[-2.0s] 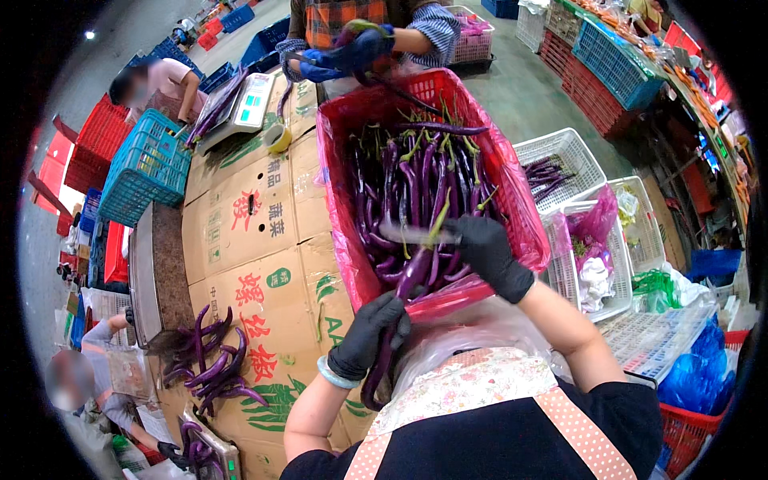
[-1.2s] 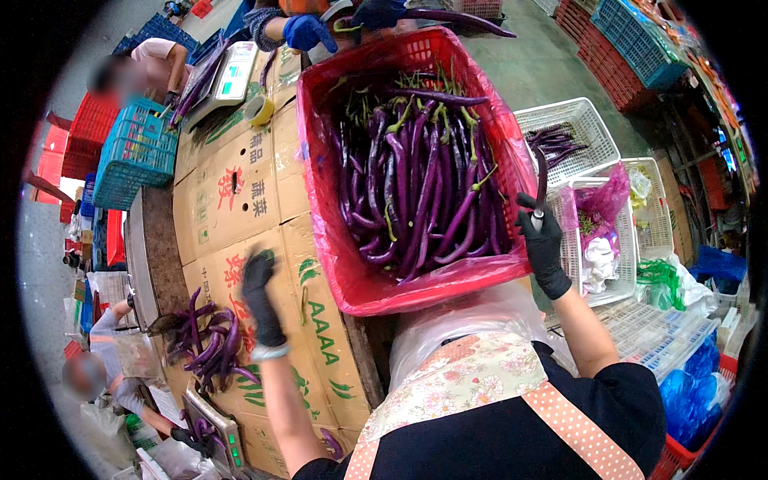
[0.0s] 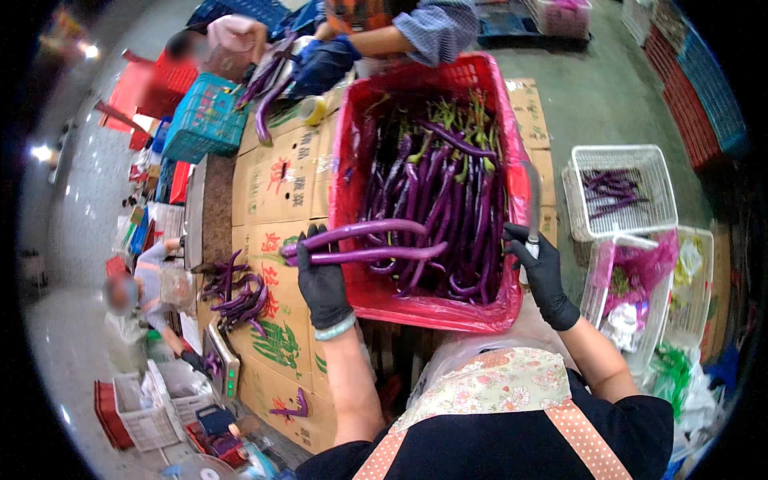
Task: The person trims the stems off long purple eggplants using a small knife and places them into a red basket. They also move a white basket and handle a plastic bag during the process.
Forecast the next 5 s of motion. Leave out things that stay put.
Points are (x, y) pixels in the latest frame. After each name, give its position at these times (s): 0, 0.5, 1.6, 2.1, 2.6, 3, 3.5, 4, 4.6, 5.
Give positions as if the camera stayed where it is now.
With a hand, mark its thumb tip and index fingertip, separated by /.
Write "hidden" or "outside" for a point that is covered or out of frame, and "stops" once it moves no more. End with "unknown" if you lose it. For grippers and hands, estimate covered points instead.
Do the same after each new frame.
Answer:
small curved knife: (534, 216) (453, 219) (400, 286) (471, 208) (522, 213) (521, 264) (518, 268) (495, 248) (476, 206) (545, 174)
pair of purple eggplants: (364, 242) (371, 309) (413, 337) (370, 327) (254, 305) (246, 302) hidden hidden hidden hidden
extra-long purple eggplant: hidden hidden hidden hidden hidden hidden (398, 214) (396, 200) (338, 250) (393, 260)
dark purple eggplant with bent tip: hidden hidden hidden hidden hidden hidden hidden hidden (275, 263) (321, 287)
left hand: (301, 248)/(311, 230) (295, 325)/(297, 318) (417, 305)/(427, 296) (362, 309)/(364, 282) (238, 316)/(236, 310) (219, 281)/(217, 275) (419, 178)/(405, 156) (416, 181)/(410, 173) (244, 268)/(241, 220) (275, 282)/(270, 241)
right hand: (511, 245)/(507, 229) (443, 259)/(423, 234) (441, 269)/(421, 249) (490, 236)/(487, 218) (531, 247)/(531, 237) (517, 277)/(526, 259) (515, 276)/(526, 265) (494, 264)/(503, 252) (469, 239)/(474, 219) (497, 207)/(517, 163)

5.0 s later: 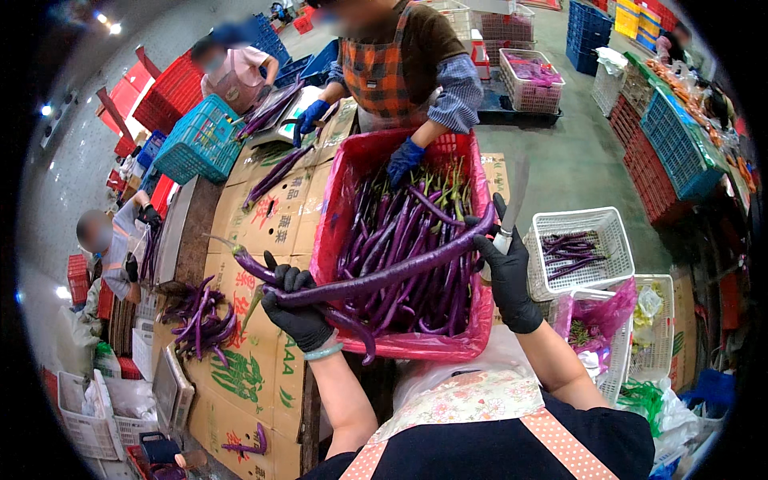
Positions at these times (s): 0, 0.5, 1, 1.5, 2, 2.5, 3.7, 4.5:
small curved knife: (512, 214) (551, 220) (492, 252) (501, 204) (515, 107) (510, 109) (410, 233) (443, 243)
extra-long purple eggplant: (384, 278) (411, 268) (367, 272) (357, 271) (454, 250) (439, 275) (369, 364) (315, 352)
dark purple eggplant with bent tip: (310, 302) (326, 277) (290, 280) (311, 264) (422, 259) (409, 266) (351, 358) (297, 340)
left hand: (267, 289)/(267, 253) (302, 265)/(303, 244) (321, 265)/(310, 237) (361, 270)/(357, 250) (433, 307)/(434, 266) (432, 273)/(449, 244) (378, 312)/(393, 327) (310, 317)/(320, 315)
right hand: (474, 239)/(490, 207) (522, 235)/(520, 218) (482, 269)/(473, 264) (478, 251)/(485, 221) (462, 165)/(457, 126) (446, 171)/(431, 142) (433, 244)/(429, 234) (452, 268)/(453, 261)

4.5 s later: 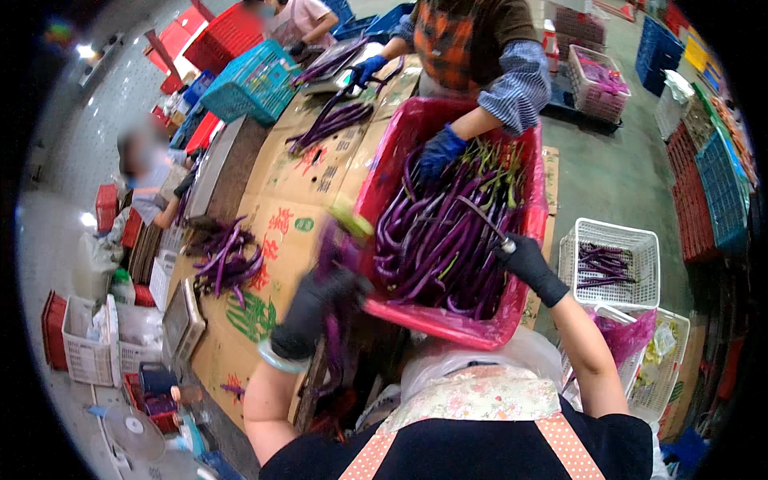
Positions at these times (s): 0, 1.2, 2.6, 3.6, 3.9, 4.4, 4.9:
small curved knife: (490, 224) (280, 279) (289, 262) (281, 277) (289, 281) (286, 287) (293, 292)
extra-long purple eggplant: (342, 310) (260, 285) (281, 281) (257, 299) (253, 297) (262, 301) (250, 324)
dark purple eggplant with bent tip: (326, 294) (247, 298) (260, 378) (271, 340) stops
left hand: (345, 271)/(355, 271) (230, 294)/(238, 276) (276, 376)/(271, 372) (235, 302)/(232, 293) (227, 299)/(227, 291) (253, 302)/(253, 291) (227, 322)/(222, 313)
right hand: (494, 251)/(496, 245) (280, 310)/(278, 301) (298, 286)/(299, 298) (277, 309)/(284, 305) (287, 307)/(294, 311) (284, 313)/(291, 315) (294, 319)/(292, 306)

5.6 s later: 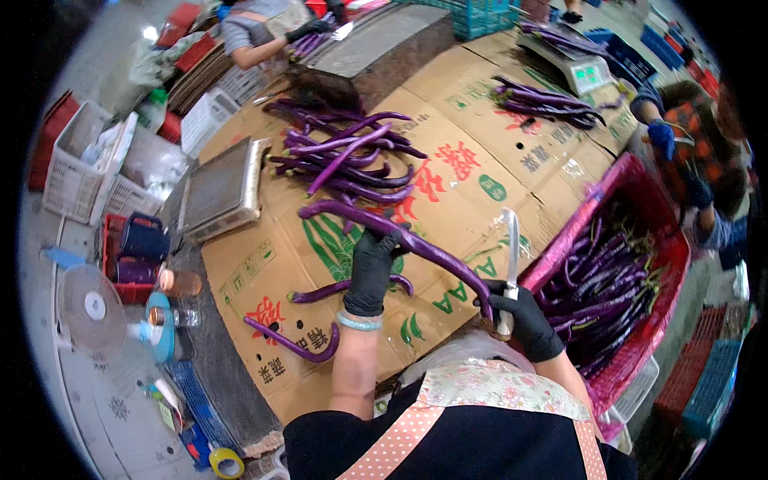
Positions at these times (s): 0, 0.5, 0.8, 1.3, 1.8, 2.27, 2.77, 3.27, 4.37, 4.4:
small curved knife: (512, 264) (527, 272) (510, 301) (500, 297) (565, 320) (599, 310) (663, 417) (631, 411) stops
extra-long purple eggplant: (404, 238) (387, 154) (374, 146) stops
dark purple eggplant with bent tip: (348, 284) (348, 284) (360, 287) (391, 182) (423, 201) stops
long wavy purple eggplant: hidden hidden hidden hidden hidden hidden hidden (614, 297) (628, 305) (634, 303)
pair of slender purple eggplants: hidden hidden hidden hidden hidden hidden hidden (612, 300) (624, 308) (629, 307)
left hand: (395, 232)/(394, 217) (388, 168)/(389, 157) (367, 292)/(367, 280) (405, 179)/(409, 144) (458, 252)/(463, 240) (580, 324)/(594, 301) (595, 304)/(611, 268) (604, 294)/(612, 268) (619, 304)/(622, 290) (622, 295)/(624, 282)
right hand: (490, 299)/(479, 289) (506, 291)/(490, 284) (491, 325)/(479, 320) (486, 343)/(474, 337) (548, 355)/(538, 348) (583, 334)/(573, 317) (661, 407)/(663, 398) (628, 405)/(631, 395) stops

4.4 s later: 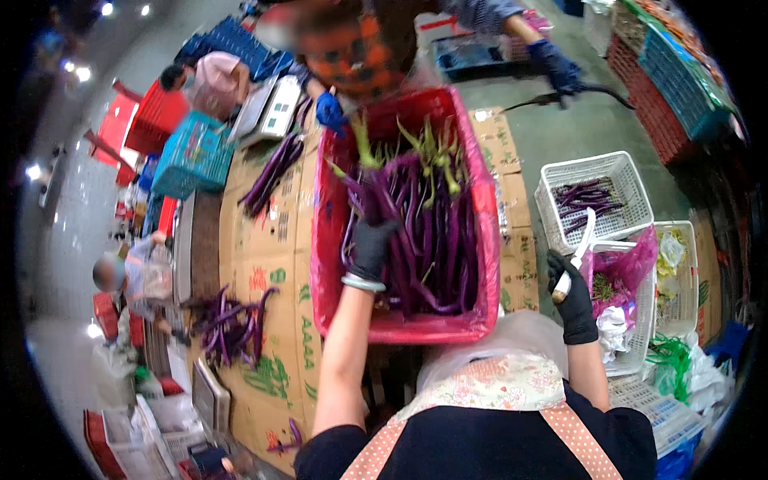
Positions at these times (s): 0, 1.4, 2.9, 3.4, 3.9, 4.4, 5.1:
small curved knife: (580, 252) (309, 337) (295, 332) (254, 333) (275, 342) (272, 327) (278, 318)
long wavy purple eggplant: (384, 234) (275, 396) (269, 400) (228, 390) (243, 375) (227, 372) (232, 379)
pair of slender purple eggplants: (392, 236) (278, 396) stops
S-curved purple eggplant with green stem: (403, 248) (289, 371) stops
hook-shaped purple eggplant: (288, 445) (297, 448) (293, 463) stops
left hand: (397, 228)/(392, 215) (312, 443)/(306, 442) (255, 390)/(245, 384) (186, 424)/(186, 420) (235, 373)/(236, 369) (227, 374)/(218, 377) (274, 368)/(270, 361)
right hand: (562, 261)/(553, 253) (319, 364)/(319, 358) (301, 336)/(296, 330) (264, 357)/(262, 349) (286, 361)/(290, 359) (278, 344)/(283, 343) (287, 340)/(288, 337)

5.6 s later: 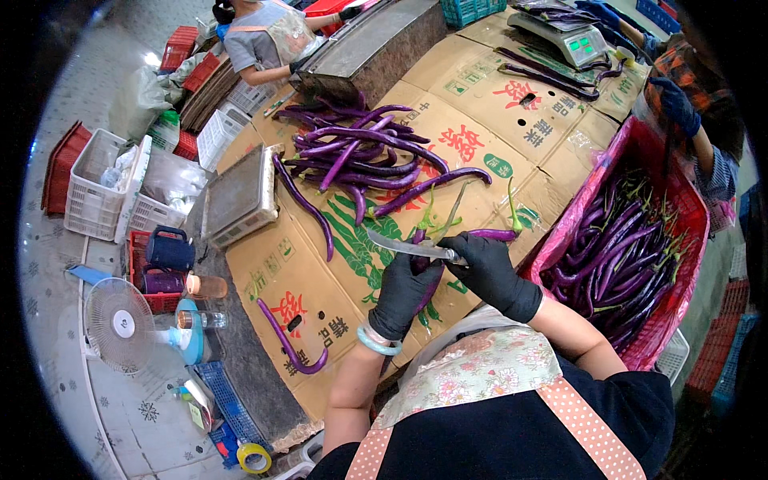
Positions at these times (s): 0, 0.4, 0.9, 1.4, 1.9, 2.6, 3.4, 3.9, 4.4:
small curved knife: (418, 250) (439, 249) (419, 257) (447, 237) (448, 229) (444, 264) (454, 254) (452, 254) (462, 253)
pair of slender purple eggplants: (412, 300) (400, 329) (397, 328) (346, 276) (369, 270) (386, 278) (304, 214) stops
left hand: (440, 262)/(424, 241) (432, 283)/(431, 271) (428, 290)/(425, 269) (228, 258)/(239, 242) (277, 265)/(285, 258) (358, 266)/(361, 265) (393, 178)/(395, 173) (380, 189)/(384, 176) (371, 191)/(371, 177)
right hand: (451, 261)/(446, 249) (464, 259)/(458, 246) (451, 259)/(447, 247) (446, 257)/(425, 254) (450, 260)/(445, 254) (456, 293)/(448, 268) (457, 282)/(456, 277) (456, 281)/(456, 277) (467, 281)/(462, 273)

